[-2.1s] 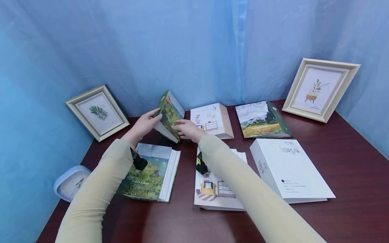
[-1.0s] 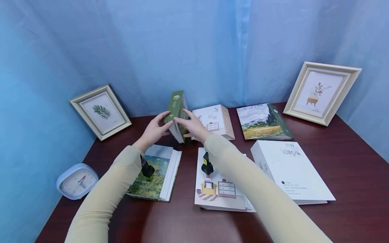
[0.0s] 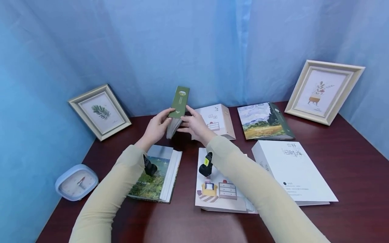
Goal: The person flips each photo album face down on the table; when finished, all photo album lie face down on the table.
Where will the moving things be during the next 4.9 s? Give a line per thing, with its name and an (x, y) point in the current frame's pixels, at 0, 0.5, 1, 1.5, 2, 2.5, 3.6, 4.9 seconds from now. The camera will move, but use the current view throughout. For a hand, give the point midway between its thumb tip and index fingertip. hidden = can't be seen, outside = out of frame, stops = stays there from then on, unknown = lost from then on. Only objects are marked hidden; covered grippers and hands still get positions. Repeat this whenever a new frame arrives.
green landscape photo album: (178, 112) (172, 115) (171, 117) (170, 120) (170, 122) stops
left hand: (177, 113) (175, 118) (175, 123) (178, 130) (179, 133) (179, 136) (169, 131) (147, 155)
right hand: (187, 111) (184, 116) (184, 121) (186, 128) (188, 131) (188, 130) (186, 128) (170, 158)

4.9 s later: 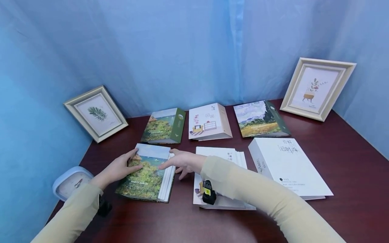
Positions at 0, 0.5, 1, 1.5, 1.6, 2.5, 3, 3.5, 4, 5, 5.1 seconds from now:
green landscape photo album: (147, 173) (148, 172) (147, 171) (147, 172) (146, 172) (144, 166) (150, 161) (153, 158) (161, 157) stops
left hand: (145, 156) (145, 157) (147, 156) (144, 157) (144, 157) (140, 148) (145, 146) (150, 145) (159, 148) (160, 164) (160, 163)
right hand: (168, 157) (170, 162) (169, 162) (166, 164) (165, 165) (158, 158) (160, 153) (163, 149) (169, 141) (172, 141) (173, 140)

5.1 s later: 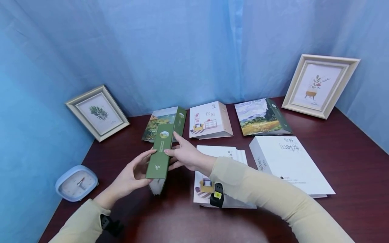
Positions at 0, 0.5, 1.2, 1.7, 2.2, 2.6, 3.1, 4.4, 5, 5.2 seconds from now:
green landscape photo album: (160, 157) (154, 159) (151, 161) (152, 164) (152, 166) stops
left hand: (160, 162) (158, 166) (155, 170) (159, 176) (162, 179) (162, 181) (163, 179) (192, 161) (201, 161) (203, 161)
right hand: (173, 139) (173, 143) (171, 149) (174, 155) (174, 158) (174, 156) (177, 151) (222, 155) (233, 164) (235, 166)

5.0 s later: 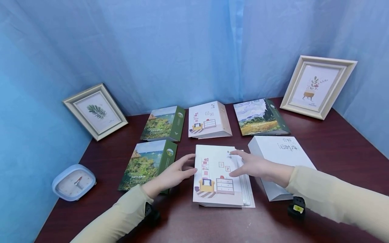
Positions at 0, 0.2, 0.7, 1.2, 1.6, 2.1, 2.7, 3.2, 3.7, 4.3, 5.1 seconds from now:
cream photo album with furniture illustration: (220, 176) (220, 176) (220, 177) (217, 176) (214, 173) (205, 170) (198, 164) (199, 162) (201, 160) (206, 160) (211, 159)
left hand: (200, 160) (202, 160) (206, 162) (205, 163) (203, 161) (195, 157) (188, 147) (192, 143) (198, 143) (200, 147) (210, 167)
right hand: (232, 163) (235, 166) (237, 168) (236, 167) (232, 167) (222, 164) (210, 156) (205, 150) (208, 146) (215, 147) (223, 144)

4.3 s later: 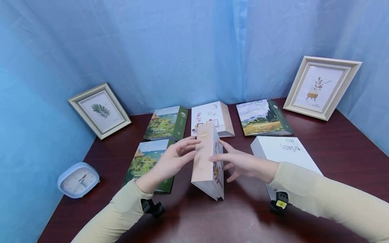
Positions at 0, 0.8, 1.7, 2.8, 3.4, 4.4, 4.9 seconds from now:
cream photo album with furniture illustration: (208, 160) (214, 159) (211, 154) (213, 162) (214, 165) stops
left hand: (203, 147) (213, 167) (215, 165) (223, 174) (218, 176) (218, 177) (217, 171)
right hand: (218, 147) (226, 143) (227, 143) (234, 151) (236, 159) (240, 157) (243, 156)

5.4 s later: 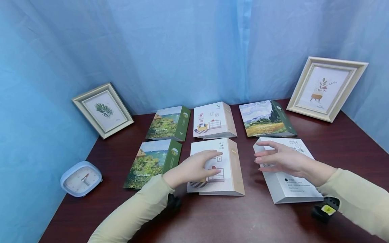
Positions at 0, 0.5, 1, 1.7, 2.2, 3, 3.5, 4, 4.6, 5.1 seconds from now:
white photo album with black lettering: (292, 169) (292, 169) (292, 169) (292, 169) (292, 169) (293, 169) (294, 168) (288, 167) (274, 166) (269, 162)
left hand: (224, 161) (235, 154) (249, 144) (264, 149) (270, 154) (270, 156) (271, 155) (269, 151) (260, 147) (260, 146)
right hand: (258, 150) (276, 148) (300, 146) (312, 148) (305, 151) (306, 148) (305, 145) (301, 148) (289, 152) (279, 151)

